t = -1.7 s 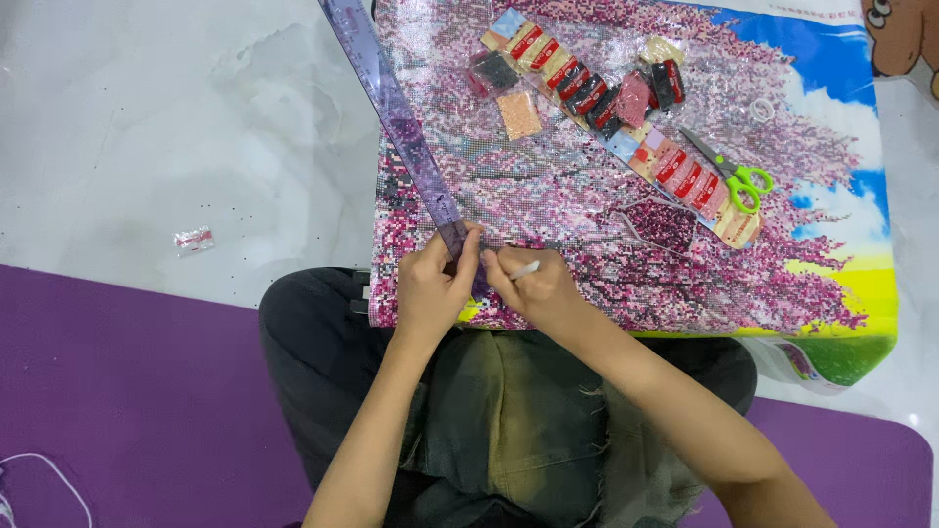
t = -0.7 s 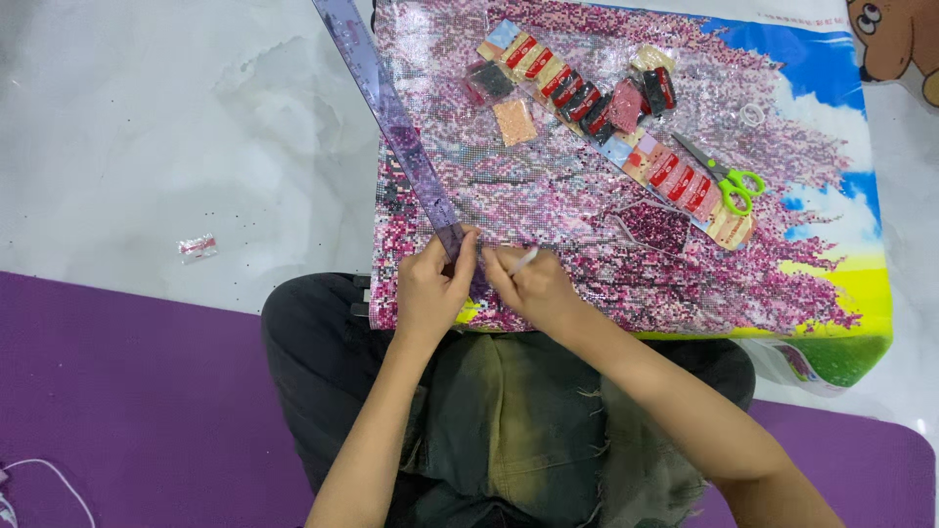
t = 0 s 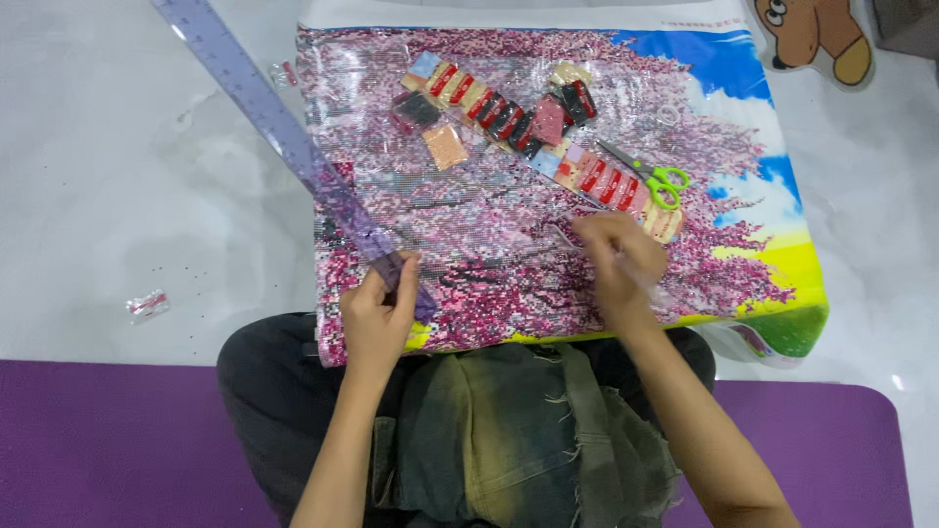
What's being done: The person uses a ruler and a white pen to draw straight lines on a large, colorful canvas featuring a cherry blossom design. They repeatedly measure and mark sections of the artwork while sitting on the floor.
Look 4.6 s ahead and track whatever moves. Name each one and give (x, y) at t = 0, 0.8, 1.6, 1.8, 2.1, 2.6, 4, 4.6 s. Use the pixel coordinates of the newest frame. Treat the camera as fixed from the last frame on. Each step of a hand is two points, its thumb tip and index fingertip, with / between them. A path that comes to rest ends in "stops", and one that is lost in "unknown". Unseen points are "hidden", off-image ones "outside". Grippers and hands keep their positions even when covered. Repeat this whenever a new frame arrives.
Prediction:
translucent purple ruler: (293, 150) (289, 194) (288, 189) (288, 188) (257, 174) (298, 163) (338, 168) (335, 165)
white pen: (634, 273) (656, 212) (664, 206) (653, 213) (635, 224) (507, 232) (480, 240) (478, 242)
left hand: (410, 270)/(414, 262) (388, 267)/(403, 267) (395, 269)/(407, 269) (395, 267)/(407, 270) (400, 265)/(400, 260) stops
right hand: (576, 224)/(577, 237) (634, 183)/(626, 226) (635, 183)/(625, 227) (651, 179)/(628, 217) (645, 182)/(636, 225) (456, 232)/(462, 281) (435, 247)/(445, 290) (436, 248)/(444, 288)

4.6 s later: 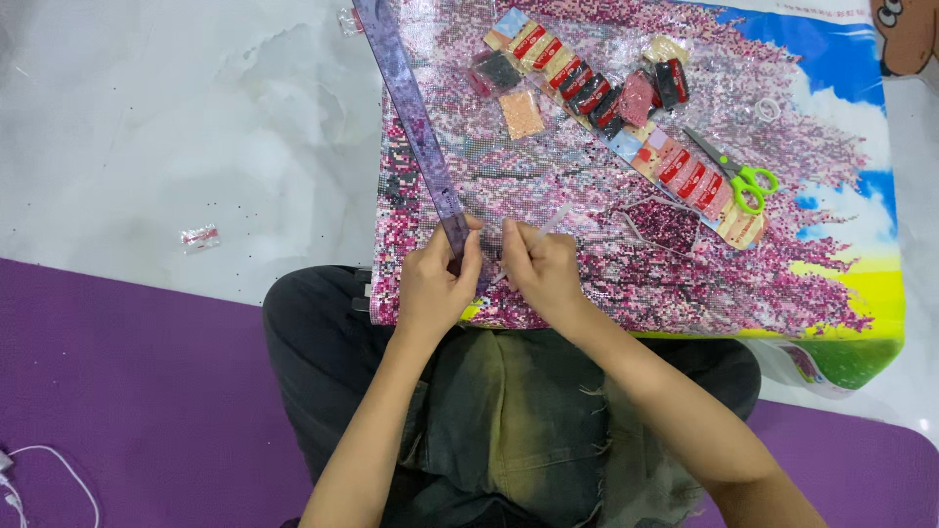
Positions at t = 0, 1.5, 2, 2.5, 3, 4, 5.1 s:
translucent purple ruler: (415, 125) (360, 133) (363, 129) (362, 123) (362, 116) stops
white pen: (549, 226) (544, 340) (551, 314) (665, 269) (781, 224) (773, 222) (774, 219)
left hand: (470, 240)/(482, 234) (445, 229)/(457, 221) (449, 230)/(458, 221) (450, 234)/(459, 220) (456, 236)/(464, 222) stops
right hand: (504, 227)/(505, 269) (506, 336)/(517, 281) (512, 322)/(539, 250) (609, 287)/(604, 231) (756, 189)/(712, 230) (745, 191)/(701, 226) (746, 192)/(701, 227)

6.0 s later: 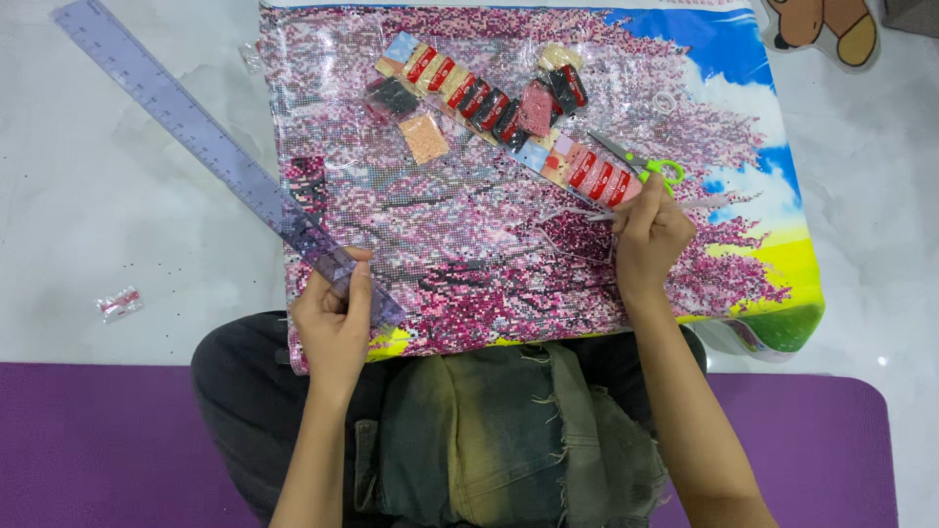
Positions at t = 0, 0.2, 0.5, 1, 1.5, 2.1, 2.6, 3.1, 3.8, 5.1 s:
translucent purple ruler: (229, 161) (231, 163) (229, 164) (229, 163) (231, 161) (231, 159) (231, 158) (231, 159) (230, 158) (254, 142)
white pen: (646, 210) (650, 209) (654, 210) (654, 211) (659, 219) (674, 216) (668, 214) (656, 224) (657, 219) (511, 216)
left hand: (361, 273)/(369, 260) (360, 274)/(364, 258) (361, 273)/(369, 260) (362, 270)/(370, 257) (365, 271)/(370, 257) (361, 268)/(369, 254) (361, 270)/(366, 255) (359, 269)/(367, 254) (360, 269)/(369, 254) (389, 238)/(385, 226)
right hand: (651, 179)/(612, 219) (637, 180)/(607, 219) (641, 183)/(609, 220) (638, 182)/(608, 219) (684, 183)/(645, 221) (636, 194)/(616, 228) (700, 181)/(654, 213) (615, 207)/(607, 233) (689, 183)/(650, 218) (464, 210)/(463, 254)

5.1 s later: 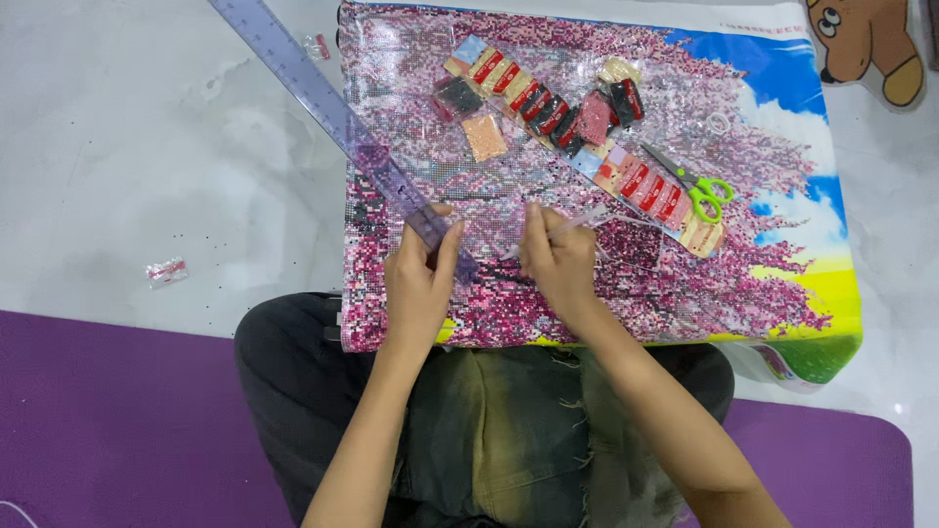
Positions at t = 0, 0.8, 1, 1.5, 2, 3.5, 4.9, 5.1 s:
translucent purple ruler: (345, 129) (370, 134) (371, 131) (373, 129) (363, 133) (174, 299) (191, 308) (192, 305)
white pen: (575, 221) (534, 229) (530, 232) (539, 234) (559, 247) (512, 324) (518, 335) (504, 337)
left hand: (457, 232)/(453, 221) (449, 229)/(451, 220) (450, 225)/(450, 218) (453, 229)/(453, 219) (450, 228)/(453, 218) (269, 309)/(281, 310) stops
right hand: (529, 212)/(522, 255) (492, 219)/(500, 255) (490, 223)/(500, 259) (492, 227)/(493, 260) (496, 229)/(497, 255) (475, 324)/(482, 273) (470, 354)/(497, 277) (463, 356)/(480, 294)

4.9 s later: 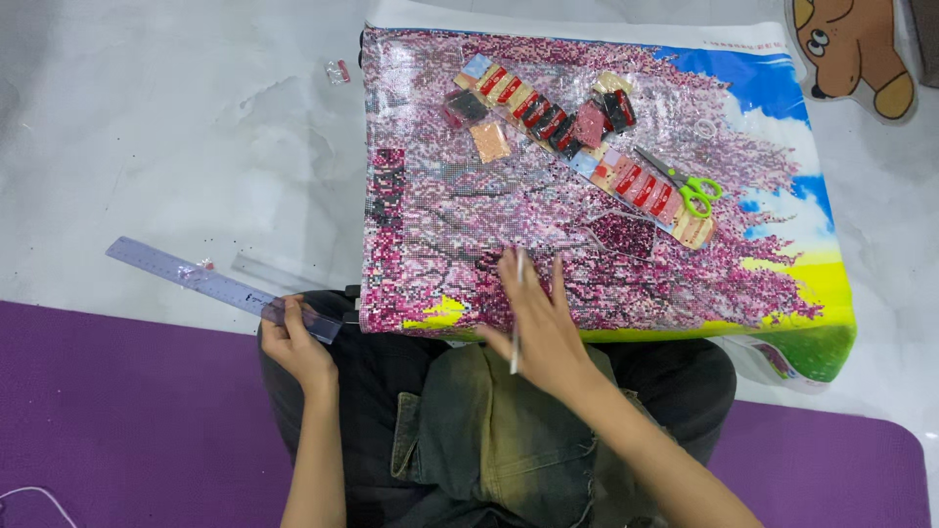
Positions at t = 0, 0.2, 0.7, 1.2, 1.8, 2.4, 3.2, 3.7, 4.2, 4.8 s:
translucent purple ruler: (225, 290) (225, 288) (224, 289) (261, 273) (283, 198) (259, 247) (344, 166) stops
white pen: (516, 311) (505, 316) (544, 356) (711, 332) (704, 319) (512, 336) (491, 343) (646, 314) (679, 254) (729, 237)
left hand: (289, 300)/(301, 301) (291, 299)/(302, 300) (289, 300)/(302, 300) (348, 312)/(344, 314) (381, 295)/(369, 298) (312, 301)/(345, 315) (420, 242)/(430, 246) stops
right hand: (473, 329)/(497, 257) (468, 336)/(482, 274) (517, 319)/(537, 267) (707, 285)/(718, 268) (696, 275)/(710, 269) (474, 345)/(488, 292) (452, 347)/(466, 302) (588, 286)/(599, 283) (638, 224)/(656, 215) (756, 201)/(666, 211)

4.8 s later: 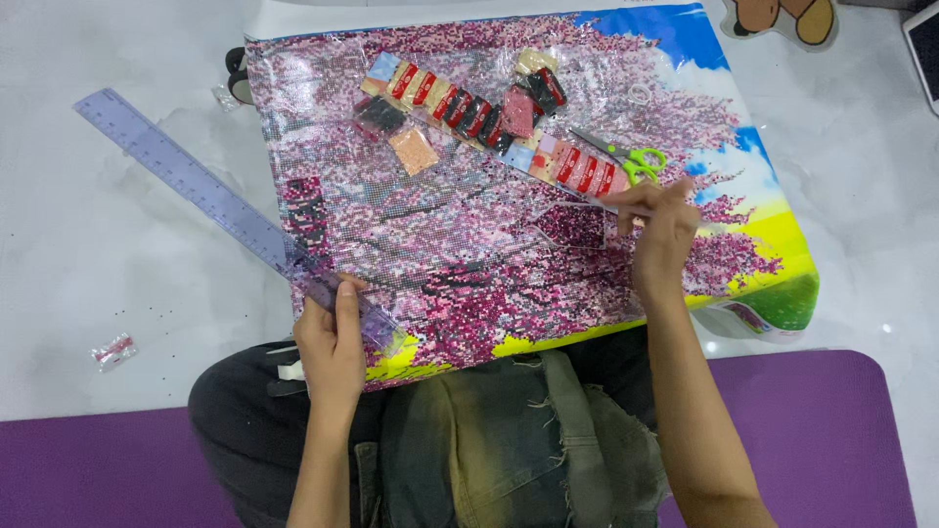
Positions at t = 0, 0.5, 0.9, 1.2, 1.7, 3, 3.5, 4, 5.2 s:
translucent purple ruler: (239, 220) (219, 217) (211, 213) stops
white pen: (675, 223) (663, 195) (652, 196) (644, 205) (642, 220) (648, 212) (638, 216) (665, 207) (639, 219)
left hand: (344, 292)/(361, 292) (356, 293)/(361, 288) (361, 294)/(363, 287) stops
right hand: (696, 182)/(607, 201) (627, 169)/(602, 213) (621, 170)/(598, 215) (616, 177)/(599, 217) (672, 177)/(650, 214) (659, 173)/(622, 211) (653, 174)/(616, 215) (676, 170)/(629, 206) (637, 184)/(603, 223)

